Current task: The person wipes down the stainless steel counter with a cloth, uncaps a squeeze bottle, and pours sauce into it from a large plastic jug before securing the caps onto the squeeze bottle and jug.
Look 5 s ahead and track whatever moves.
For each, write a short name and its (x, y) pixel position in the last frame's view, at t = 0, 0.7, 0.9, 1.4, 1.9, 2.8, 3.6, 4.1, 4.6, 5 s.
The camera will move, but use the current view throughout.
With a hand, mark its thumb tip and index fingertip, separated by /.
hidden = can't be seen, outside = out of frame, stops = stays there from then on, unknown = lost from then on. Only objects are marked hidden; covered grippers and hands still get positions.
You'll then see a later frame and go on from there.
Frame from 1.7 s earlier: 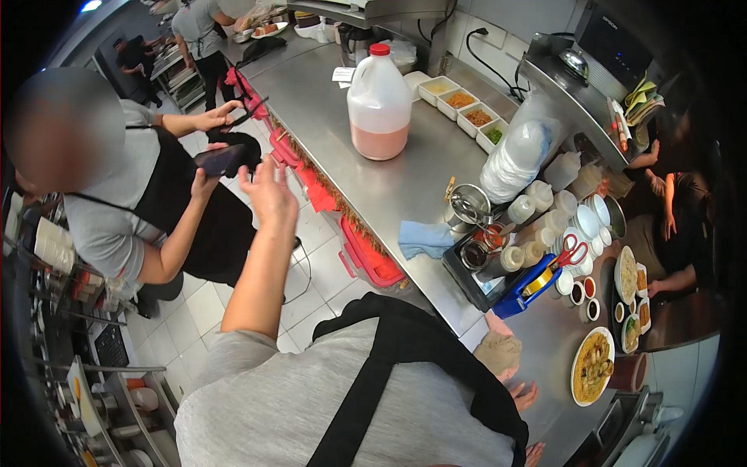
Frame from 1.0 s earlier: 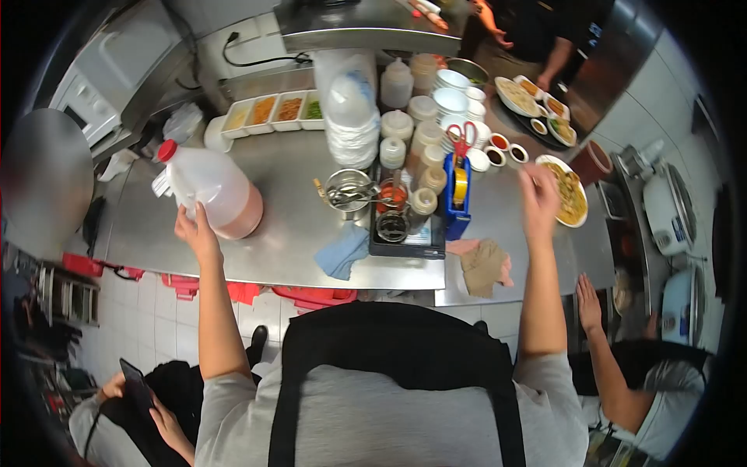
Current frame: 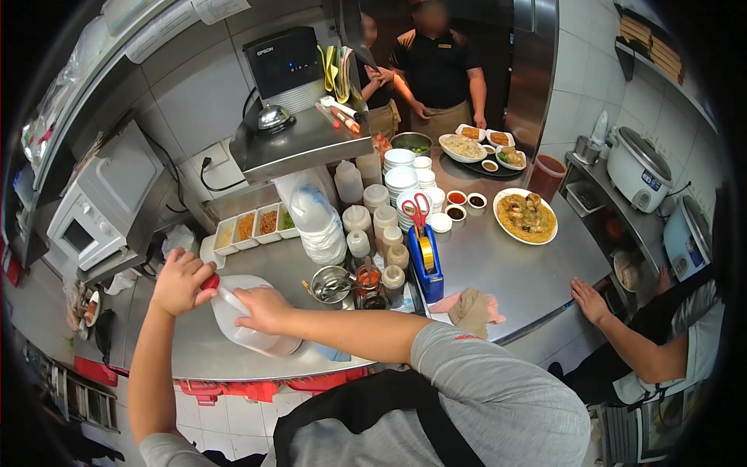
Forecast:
large translucent plastic jug: (257, 318) (247, 291) stops
red jug cap: (210, 281) (208, 250) (208, 246) (204, 240) (220, 260) (257, 303) hidden hidden hidden (319, 360)
clear squeeze bottle: hidden hidden hidden hidden hidden (386, 206) (434, 295) (430, 295) (388, 259) (398, 267)
clear nozzle cap: hidden hidden hidden hidden hidden (389, 179) (437, 256) (423, 256) (377, 210) (382, 201)
left hand: (218, 294)/(211, 269) (201, 273)/(196, 256) (197, 270)/(213, 255) (213, 252)/(202, 242) (213, 248)/(200, 244) (266, 304)/(243, 296) (448, 290)/(463, 249) (442, 282)/(443, 252) (401, 216)/(362, 212) (393, 241)/(398, 203)
right hand: (239, 325)/(238, 298) (232, 295)/(232, 266) (240, 293)/(235, 259) (382, 205)/(390, 199) (393, 222)/(382, 205) (389, 205)/(386, 181) (448, 304)/(406, 271) (419, 301)/(402, 260) (370, 235)/(380, 218) (396, 259)/(359, 230)

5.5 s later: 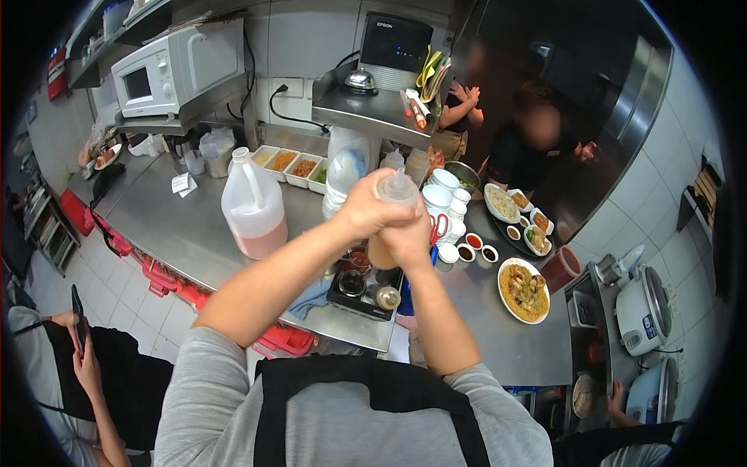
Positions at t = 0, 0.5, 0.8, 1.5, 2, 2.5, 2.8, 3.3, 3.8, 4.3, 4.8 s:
clear squeeze bottle: (386, 237) (381, 264) (370, 247) (364, 246) (365, 268) (373, 242) (374, 279) (370, 242) (366, 281) (366, 241) (310, 184)
clear nozzle cap: (398, 188) (397, 204) (385, 196) (373, 200) (376, 210) (380, 199) (381, 222) (377, 200) (378, 219) (356, 177) (249, 258)
left hand: (414, 212)/(410, 186) (389, 244)/(418, 225) (400, 228)/(397, 202) (390, 224)/(387, 199) (367, 245)/(401, 229) (395, 214)/(380, 187) (352, 257)/(414, 242) (395, 220)/(391, 201) (364, 251)/(408, 230) (377, 190)/(368, 173) (255, 260)/(253, 249)
right hand: (375, 216)/(394, 186) (397, 263)/(360, 227) (357, 230)/(375, 199) (352, 229)/(368, 202) (379, 262)/(347, 233) (359, 224)/(377, 198) (393, 270)/(343, 241) (353, 232)/(371, 203) (389, 274)/(344, 242) (344, 231)/(370, 206) (290, 191)/(308, 153)

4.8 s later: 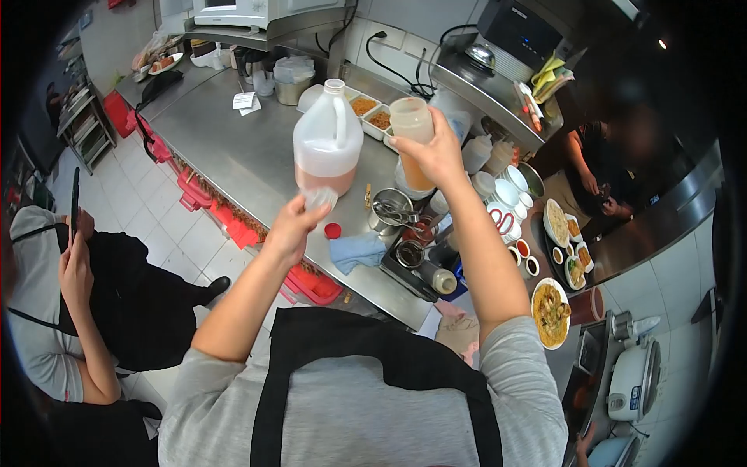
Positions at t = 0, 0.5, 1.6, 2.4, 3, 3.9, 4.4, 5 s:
clear squeeze bottle: (414, 142) (375, 94) (374, 93) (374, 89) (375, 85) (372, 79) stops
clear nozzle cap: (320, 200) (252, 214) (226, 200) (227, 202) (225, 203) stops
left hand: (328, 204)/(325, 190) (272, 229)/(268, 209) (251, 217)/(249, 197) (251, 219)/(248, 199) (249, 220)/(246, 201) (247, 221)/(245, 200) stops
right hand: (393, 142)/(420, 109) (352, 103)/(368, 72) (350, 100)/(366, 72) (352, 100)/(367, 68) (357, 99)/(370, 67) (359, 95)/(368, 69) stops

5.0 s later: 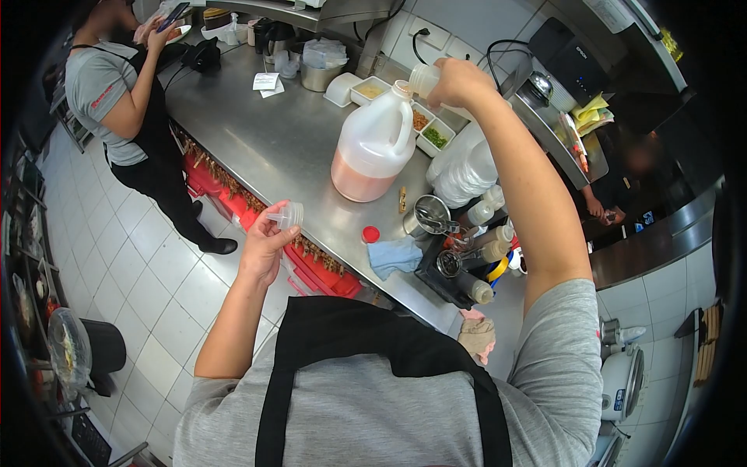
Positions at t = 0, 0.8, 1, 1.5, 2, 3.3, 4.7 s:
large translucent plastic jug: (373, 146) (373, 146) (373, 146) (373, 146) (373, 146) (352, 181) (428, 317)
clear squeeze bottle: (448, 89) (448, 69) (446, 61) (437, 121) (366, 215) (204, 214) (285, 252)
clear nozzle cap: (288, 216) (280, 214) (275, 215) (273, 199) (285, 162) stops
left hand: (297, 229)/(289, 202) (289, 226)/(280, 199) (284, 226)/(276, 199) (283, 212)/(278, 187) (287, 177)/(284, 137) (218, 233)/(197, 206) (289, 282)/(277, 229)
right hand: (437, 106)/(440, 77) (439, 93)/(430, 72) (436, 89)/(425, 69) (422, 117)/(448, 104) (350, 232)/(375, 192) (378, 136)/(385, 124) (504, 326)/(504, 311)

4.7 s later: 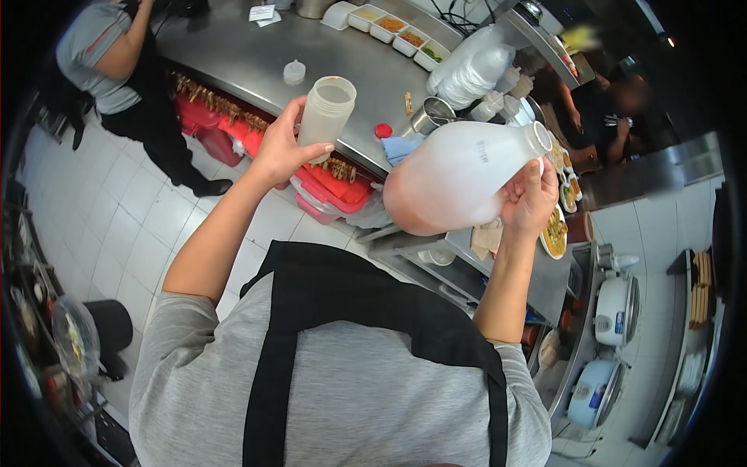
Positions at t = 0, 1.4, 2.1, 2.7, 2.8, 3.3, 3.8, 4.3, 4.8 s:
large translucent plastic jug: (461, 177) (425, 180) (411, 201) (418, 213) stops
clear squeeze bottle: (324, 119) (342, 86) (353, 124) (349, 135) (348, 136) (348, 139) stops
left hand: (330, 146)/(315, 101) (332, 105)/(343, 73) (334, 140)/(361, 106) (330, 147)/(357, 119) (330, 149)/(357, 120) (329, 152)/(354, 122) (329, 153)/(353, 124) stops
right hand: (537, 160)/(532, 154) (482, 156)/(485, 150) (401, 134)/(402, 135) (389, 143)/(397, 148) (388, 143)/(397, 148) (384, 143)/(394, 147) stops

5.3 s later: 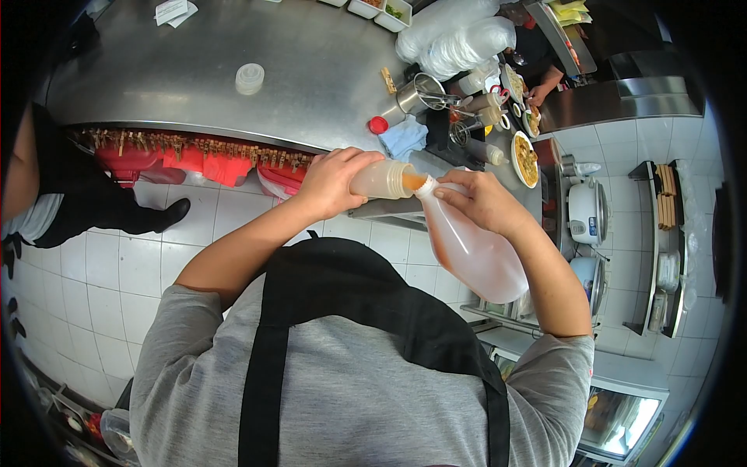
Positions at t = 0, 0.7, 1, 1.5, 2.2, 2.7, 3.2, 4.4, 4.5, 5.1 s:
large translucent plastic jug: (473, 244) (472, 244) (473, 245) (470, 244) (465, 236) (444, 153) (385, 23) (372, 17) stops
clear squeeze bottle: (376, 180) (377, 180) (377, 180) (374, 181) (366, 172) (331, 116) (238, 148) (352, 99) (363, 90) (370, 78)
left hand: (361, 199)/(379, 159) (365, 202)/(379, 160) (365, 202)/(377, 159) (364, 203)/(373, 159) (359, 197)/(362, 151) (334, 155)/(319, 96) (266, 167)/(209, 134) (357, 118)/(325, 84) (367, 110)/(340, 74) (283, 81)/(278, 38)
right hand: (442, 195)/(443, 188) (439, 194)/(441, 186) (438, 194)/(440, 186) (433, 193)/(435, 185) (425, 180)/(428, 172) (447, 73)/(442, 79) outside (420, 137)/(420, 126) (419, 148)/(419, 139) (365, 148)/(376, 101)

